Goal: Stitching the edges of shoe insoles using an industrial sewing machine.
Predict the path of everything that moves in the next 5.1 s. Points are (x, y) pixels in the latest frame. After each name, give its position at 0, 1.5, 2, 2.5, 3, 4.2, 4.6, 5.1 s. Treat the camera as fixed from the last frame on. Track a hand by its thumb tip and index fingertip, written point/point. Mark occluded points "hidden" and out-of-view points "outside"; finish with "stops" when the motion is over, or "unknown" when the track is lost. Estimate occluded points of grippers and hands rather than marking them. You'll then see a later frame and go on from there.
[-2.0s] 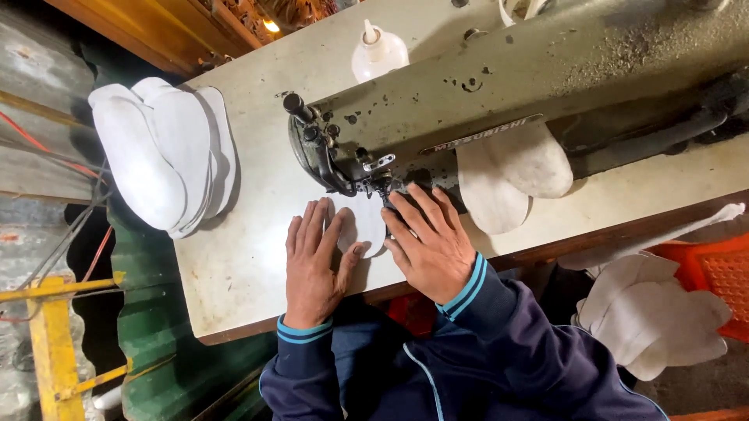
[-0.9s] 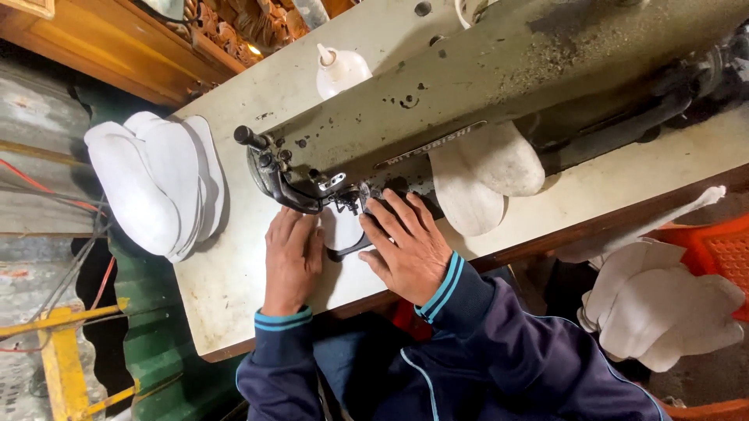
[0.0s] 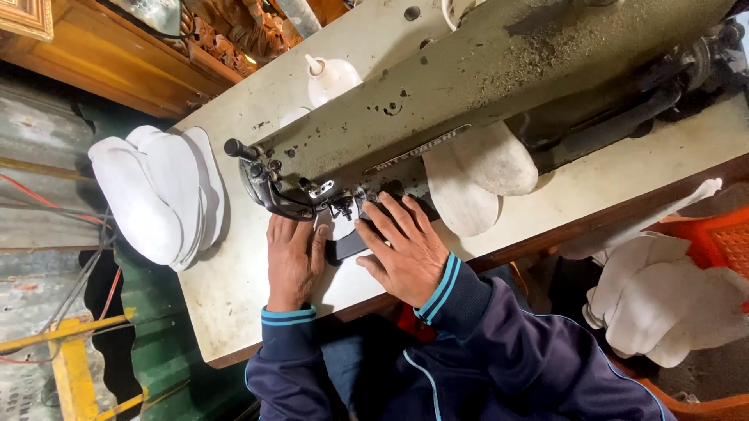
white fabric insole: (331, 222) (295, 247) (317, 252) (328, 261) (334, 262) (343, 257) (344, 251) (342, 235)
left hand: (323, 229)/(318, 207) (351, 258)/(328, 235) (350, 271)/(338, 243) (361, 299)/(336, 272) (370, 306)/(356, 278) (373, 311)/(361, 281) (368, 300)/(355, 275) (356, 282)/(345, 254)
right hand: (356, 260)/(356, 224) (355, 259)/(357, 224) (359, 256)/(357, 223) (364, 253)/(357, 223) (364, 252)/(356, 223) (366, 246)/(358, 221) (366, 243)/(358, 221) (398, 304)/(384, 286)

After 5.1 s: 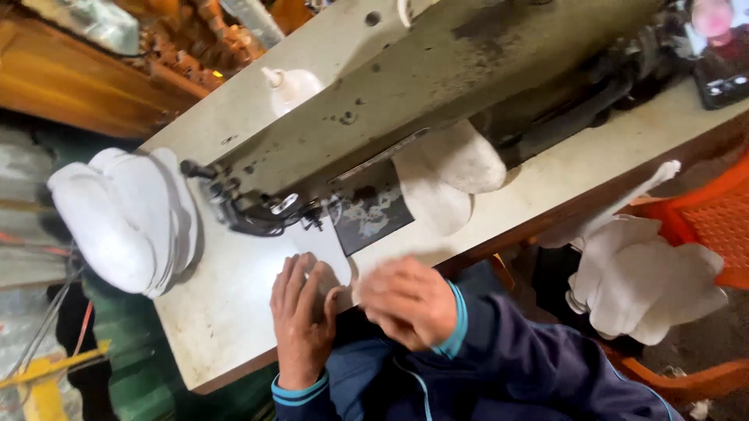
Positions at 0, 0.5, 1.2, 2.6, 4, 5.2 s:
white fabric insole: (316, 246) (317, 240) (321, 234) (307, 231) (236, 169) (220, 191)
white fabric insole: (655, 284) (655, 284) (640, 274) (624, 264) (336, 306) (317, 282)
left hand: (335, 292)/(321, 265) (334, 283)/(315, 255) (325, 267)/(308, 240) (305, 251)/(291, 232) (331, 285)/(317, 256) (249, 237)/(222, 229)
right hand: (374, 312)/(359, 295) (560, 268)/(561, 267) (601, 284)/(643, 286) (619, 276)/(635, 290) (361, 282)/(339, 271) (360, 284)/(327, 273)

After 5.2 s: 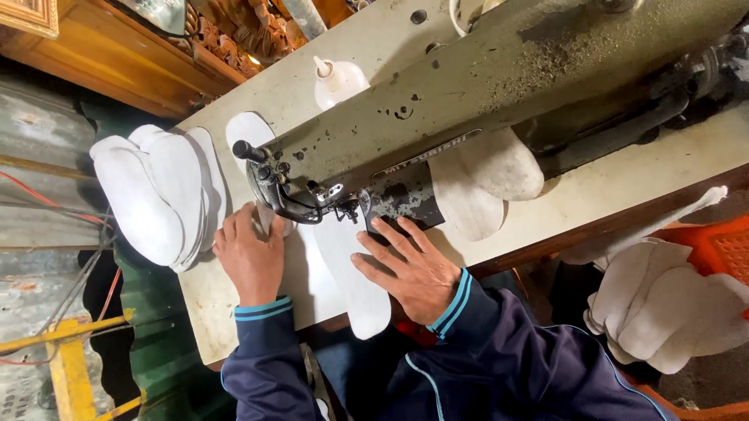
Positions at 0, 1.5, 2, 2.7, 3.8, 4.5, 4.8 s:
white fabric insole: (256, 170) (164, 196) stops
white fabric insole: (352, 263) (357, 246) (349, 234) (352, 225) (349, 219) (344, 224) (342, 223)
left hand: (277, 217)/(252, 207) (339, 254)/(329, 226) (358, 265)/(342, 229) (347, 248)/(333, 219) (355, 257)/(330, 218) (341, 236)/(327, 204) (338, 232)/(328, 206)
right hand: (385, 273)/(354, 259) (379, 311)/(359, 264) (377, 296)/(368, 272) (372, 284)/(371, 257) (368, 276)/(369, 241) (362, 273)/(366, 236) (359, 273)/(364, 233)

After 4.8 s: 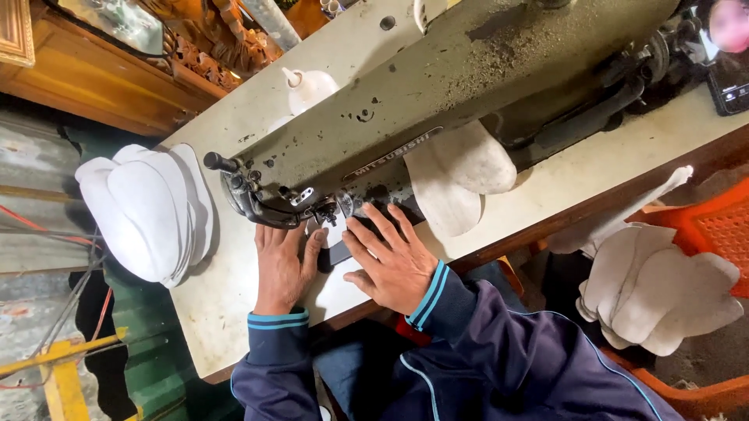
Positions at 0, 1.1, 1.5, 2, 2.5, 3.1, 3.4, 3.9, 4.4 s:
white fabric insole: (324, 227) (304, 222) (272, 235) (285, 253) (314, 259) (337, 263) (335, 259) (334, 252) (335, 247)
left hand: (322, 236)/(311, 212) (323, 237)/(309, 221) (331, 249)/(316, 228) (332, 254)/(320, 235) (345, 276)/(338, 248) (353, 306)/(348, 279) (351, 303)/(347, 275) (354, 295)/(344, 266) (354, 282)/(330, 243)
right hand: (342, 275)/(344, 235) (336, 274)/(340, 232) (337, 272)/(340, 231) (337, 269)/(340, 230) (348, 257)/(342, 228) (359, 249)/(344, 229) (357, 254)/(344, 229) (355, 252)/(344, 227) (353, 249)/(345, 227)

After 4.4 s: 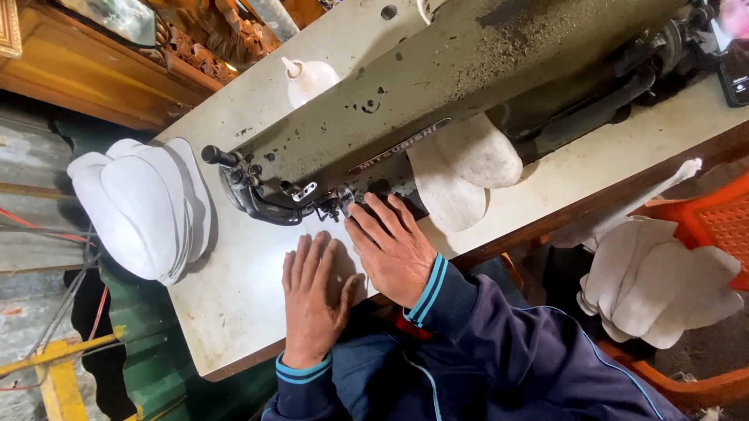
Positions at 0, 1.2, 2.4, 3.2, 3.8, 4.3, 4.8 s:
white fabric insole: (336, 243) (334, 235) (330, 230) (324, 224) (322, 221) (313, 220) (273, 228)
left hand: (356, 278)/(331, 240) (344, 267)/(322, 233) (334, 252)/(316, 221) (329, 242)/(312, 211) (326, 240)/(311, 211) (326, 241)/(309, 220) (330, 251)/(317, 224)
right hand: (355, 246)/(346, 223) (349, 256)/(348, 222) (346, 260)/(348, 225) (347, 260)/(347, 228) (346, 263)/(344, 228) (344, 265)/(338, 224) (342, 271)/(337, 226)

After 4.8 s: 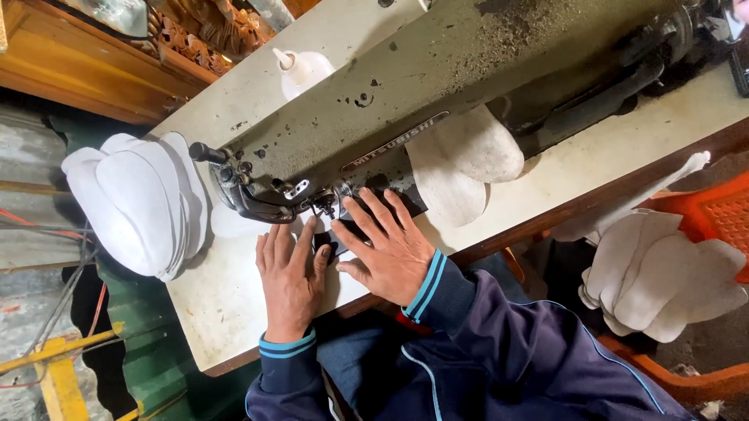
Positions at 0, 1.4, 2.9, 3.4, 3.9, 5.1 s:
white fabric insole: (267, 226) (314, 253) (337, 245) (335, 238) (335, 231) (334, 218)
left hand: (326, 249)/(312, 221) (347, 276)/(335, 250) (351, 276)/(328, 245) (347, 269)/(323, 239) (334, 254)/(315, 226) (334, 248)/(313, 225)
right hand: (338, 269)/(332, 224) (343, 253)/(339, 223) (355, 243)/(346, 221) (350, 247)/(348, 222) (354, 245)/(351, 229) (430, 317)/(433, 309)

